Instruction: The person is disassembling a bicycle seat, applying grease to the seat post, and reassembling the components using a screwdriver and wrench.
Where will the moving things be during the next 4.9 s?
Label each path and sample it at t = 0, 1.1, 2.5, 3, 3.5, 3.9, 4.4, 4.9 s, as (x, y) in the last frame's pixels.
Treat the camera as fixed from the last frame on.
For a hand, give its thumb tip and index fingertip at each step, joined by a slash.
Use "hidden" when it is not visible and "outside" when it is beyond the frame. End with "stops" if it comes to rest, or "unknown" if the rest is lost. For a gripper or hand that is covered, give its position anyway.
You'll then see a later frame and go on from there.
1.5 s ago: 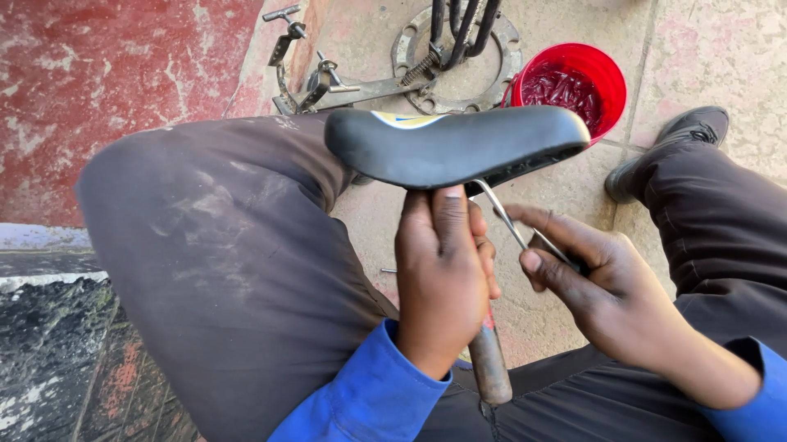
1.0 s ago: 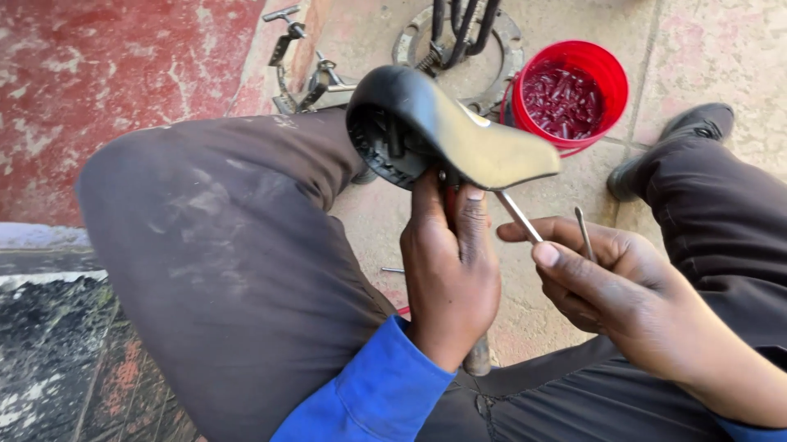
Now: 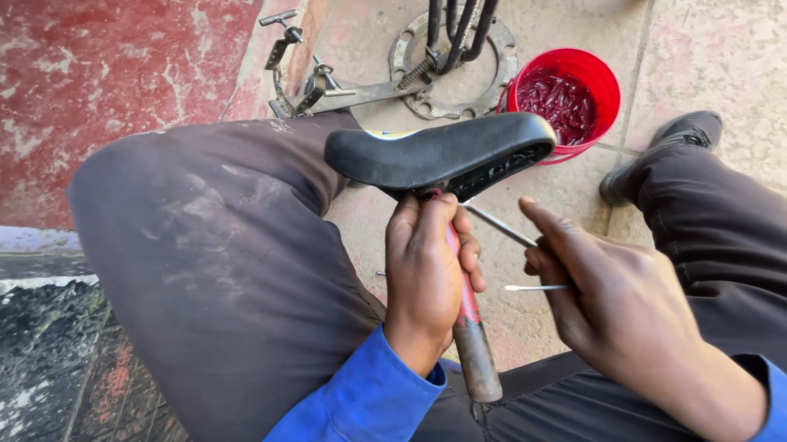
black bicycle seat with red post: (440, 166) (438, 170) (437, 176) (438, 175) (450, 177) (457, 189) (457, 179) (446, 167)
silver offset ring wrench: (509, 232) (476, 188) (467, 200) (467, 200) (494, 232) (515, 230) (539, 249) (523, 230)
black-handled flat screwdriver: (553, 287) (519, 268) (503, 293) (510, 284) (558, 270) (618, 257) (587, 269) (557, 281)
left hand: (444, 202)/(453, 196) (447, 206)/(456, 205) (445, 204)/(450, 218) (447, 206)/(452, 216) (460, 207)/(468, 214) (477, 227)/(466, 220) (482, 223)/(471, 202) (474, 222)/(474, 192)
right hand: (546, 271)/(530, 204) (527, 241)/(492, 184) (526, 272)/(479, 207) (519, 272)/(475, 209) (514, 271)/(489, 226) (540, 270)/(522, 252) (510, 259)/(502, 239) (526, 273)/(522, 265)

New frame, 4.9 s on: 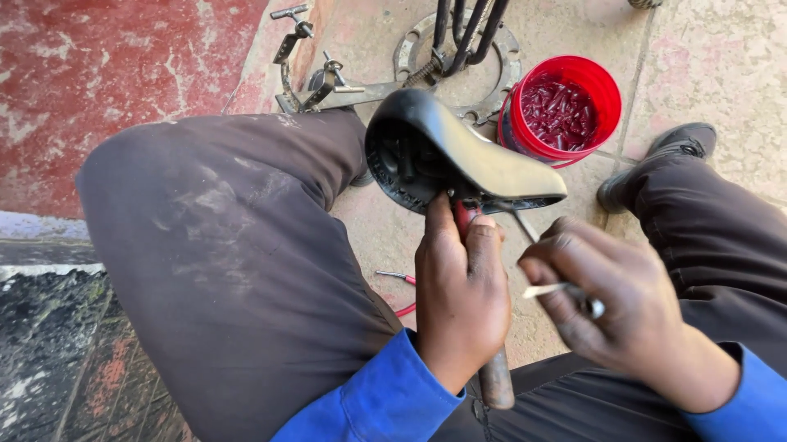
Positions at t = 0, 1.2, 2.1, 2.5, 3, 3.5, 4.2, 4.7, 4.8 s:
black bicycle seat with red post: (457, 169) (459, 177) (450, 167) (454, 160) (465, 159) (486, 177) (505, 191) (513, 195) (492, 184)
silver offset ring wrench: (531, 236) (514, 237) (524, 215) (550, 261) (620, 274) (601, 289) (584, 289) (583, 299) (592, 290)
black-handled flat screwdriver: (563, 287) hidden hidden hidden (677, 361) (661, 372) (634, 392) (591, 385) (584, 383)
left hand: (483, 225)/(483, 196) (480, 221)/(497, 235) (487, 247)/(479, 227) (495, 242)/(478, 228) (497, 245)/(472, 196) (505, 251)/(507, 215) (512, 253)/(519, 217) (508, 251)/(509, 229) (491, 238)/(499, 218)
right hand: (532, 278)/(528, 270) (510, 291)/(510, 279) (521, 308)/(528, 302) (575, 292)/(539, 291) (621, 316)/(659, 265) (600, 360)/(615, 356) (561, 342)/(558, 294) (550, 366)/(564, 339) (563, 362)/(576, 335)

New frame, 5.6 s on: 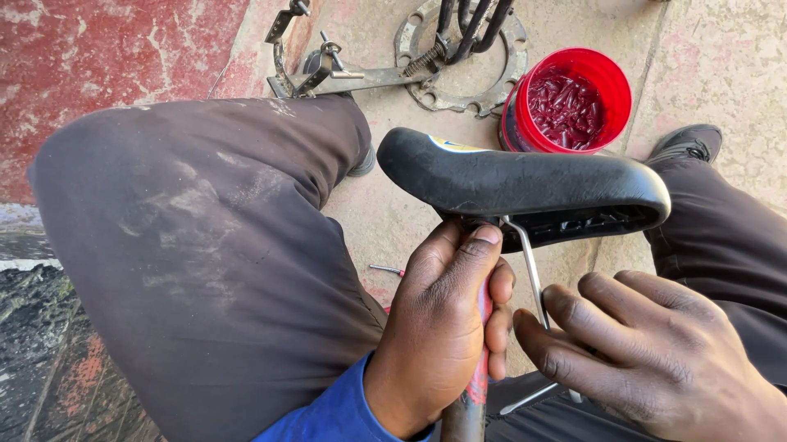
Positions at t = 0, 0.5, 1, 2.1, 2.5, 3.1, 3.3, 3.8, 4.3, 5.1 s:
black bicycle seat with red post: (514, 196) (517, 199) (522, 208) (520, 210) (520, 209) (516, 210) (515, 210) (514, 209) (531, 206) (554, 224)
silver offset ring wrench: (537, 295) (539, 307) (542, 313) (557, 318) (535, 311) (534, 299) (538, 300) (536, 299) (549, 309) (600, 347)
black-handled flat screwdriver: (539, 394) (535, 402) (540, 424) (585, 428) (541, 410) (548, 388) (554, 394) (555, 393) (549, 391) (611, 417)
left hand: (488, 236)/(505, 247) (501, 253)/(511, 256) (515, 260)/(515, 257) (500, 251)/(511, 259) (496, 246)/(508, 254) (484, 240)/(504, 252) (486, 239)/(501, 252) (485, 240)/(504, 245) (507, 252)/(517, 260) (546, 280)/(544, 257)
right hand: (554, 336)/(527, 325) (529, 339)/(546, 345) (533, 363)/(551, 370) (541, 357)/(536, 331) (564, 366)/(529, 331) (577, 363)/(526, 316) (572, 363)/(524, 314) (564, 358)/(509, 302) (564, 332)/(533, 320) (569, 355)/(578, 316)

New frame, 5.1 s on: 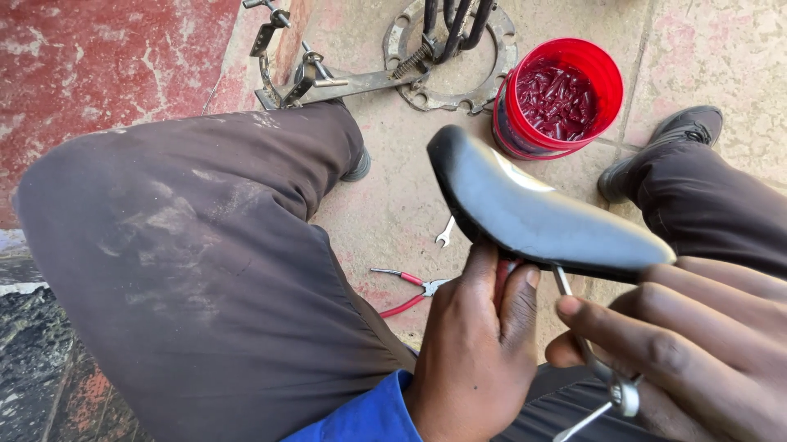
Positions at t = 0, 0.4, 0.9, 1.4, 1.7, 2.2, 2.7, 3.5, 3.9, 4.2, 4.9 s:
black bicycle seat with red post: (535, 221) (517, 209) (511, 211) (503, 206) (499, 202) (493, 191) (490, 191) (494, 187) (487, 182) (476, 175) (485, 187)
silver offset ring wrench: (584, 344) (573, 293) (538, 311) (522, 306) (520, 301) (550, 278) (535, 277) (532, 274) (520, 271) (518, 272) (532, 312)
black-handled flat screwdriver: (596, 415) (606, 408) (558, 419) (532, 403) (528, 387) (581, 366) (559, 368) (562, 365) (539, 356) (579, 367) (599, 383)
left hand: (529, 278)/(528, 255) (516, 271)/(516, 246) (496, 252)/(509, 259) (484, 246)/(496, 252) (474, 244)/(490, 249) (462, 231)/(481, 242) (458, 230)/(478, 240) (455, 224)/(475, 235) (449, 220)/(476, 241) (456, 225)/(477, 231) (492, 249)/(493, 230)
right hand: (554, 353)/(560, 313) (543, 348)/(558, 317) (551, 346)/(533, 329) (555, 350)/(520, 324) (566, 353)/(509, 312) (527, 345)/(544, 310) (545, 332)/(521, 299) (522, 344)/(510, 327) (529, 350)/(495, 316) (529, 371)/(522, 342) (548, 418)/(561, 400)

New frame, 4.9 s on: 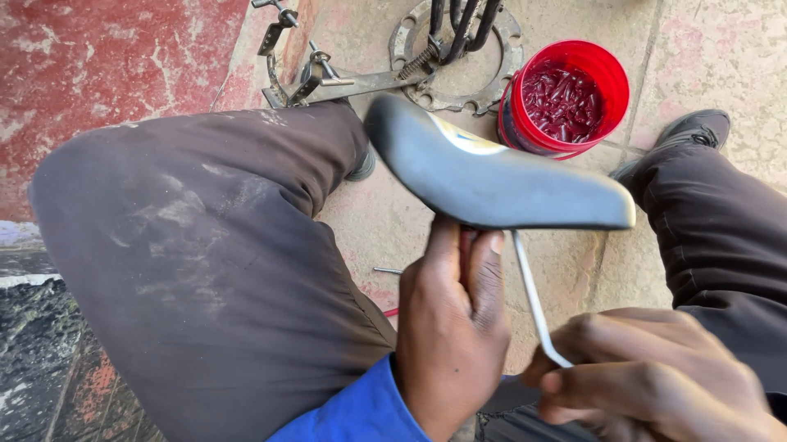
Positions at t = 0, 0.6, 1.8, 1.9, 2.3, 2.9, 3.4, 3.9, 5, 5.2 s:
black bicycle seat with red post: (489, 182) (500, 192) (582, 150) (592, 149) (614, 179) (620, 204) (619, 169) (504, 170) (530, 164) (537, 177)
silver offset ring wrench: (535, 304) (575, 292) (596, 325) (591, 320) (578, 306) (629, 337) (587, 260) (575, 282) (545, 235) (547, 242)
black-handled flat screwdriver: (600, 376) (621, 391) (659, 425) (646, 414) (631, 398) (627, 376) (616, 301) hidden (632, 284) (647, 261)
left hand: (496, 242)/(497, 224) (508, 271)/(507, 204) (534, 272)/(488, 196) (539, 274)/(491, 199) (540, 281)/(514, 235) (545, 286)/(521, 243) (547, 280)/(560, 220) (500, 289)/(561, 266) (513, 268)/(517, 249) (511, 273)/(518, 252)
right hand: (549, 407)/(563, 391) (554, 343)/(557, 316) (559, 398)/(587, 365) (560, 390)/(582, 359) (556, 372)/(575, 341) (588, 332)/(571, 312) (568, 293)/(578, 274) (602, 317)/(585, 292) (615, 299)/(644, 235) (642, 293)/(655, 261)

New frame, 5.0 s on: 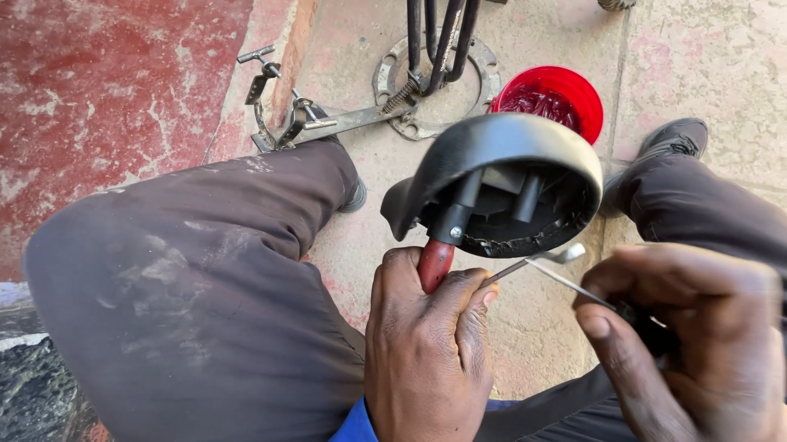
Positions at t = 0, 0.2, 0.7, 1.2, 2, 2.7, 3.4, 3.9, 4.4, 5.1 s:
black bicycle seat with red post: (494, 196) (503, 209) (514, 209) (515, 209) (526, 210) (524, 210) (515, 204) (527, 213) (482, 199) (515, 203)
silver offset ring wrench: (516, 265) (520, 272) (522, 276) (526, 275) (525, 292) (530, 290) (535, 293) (529, 294) (522, 286) (596, 306)
black-handled flat screwdriver: (609, 307) (617, 286) (562, 287) (554, 293) (555, 299) (571, 318) (553, 309) (557, 302) (715, 242) hidden
left hand: (488, 301)/(491, 281) (487, 306)/(493, 283) (491, 311)/(495, 289) (491, 314)/(497, 293) (475, 332)/(495, 299) (498, 321)/(501, 300) (494, 331)/(501, 306) (495, 325)/(500, 303) (515, 317)/(508, 301) (555, 341)/(532, 301)
right hand: (594, 322)/(615, 256) (615, 319)/(623, 285) (587, 324)/(553, 301) (568, 312)/(556, 309) (562, 318)/(557, 316) (584, 332)/(556, 326) (561, 327)/(538, 314) (572, 344)/(544, 311) (685, 287)/(644, 299) (630, 295)/(647, 283)

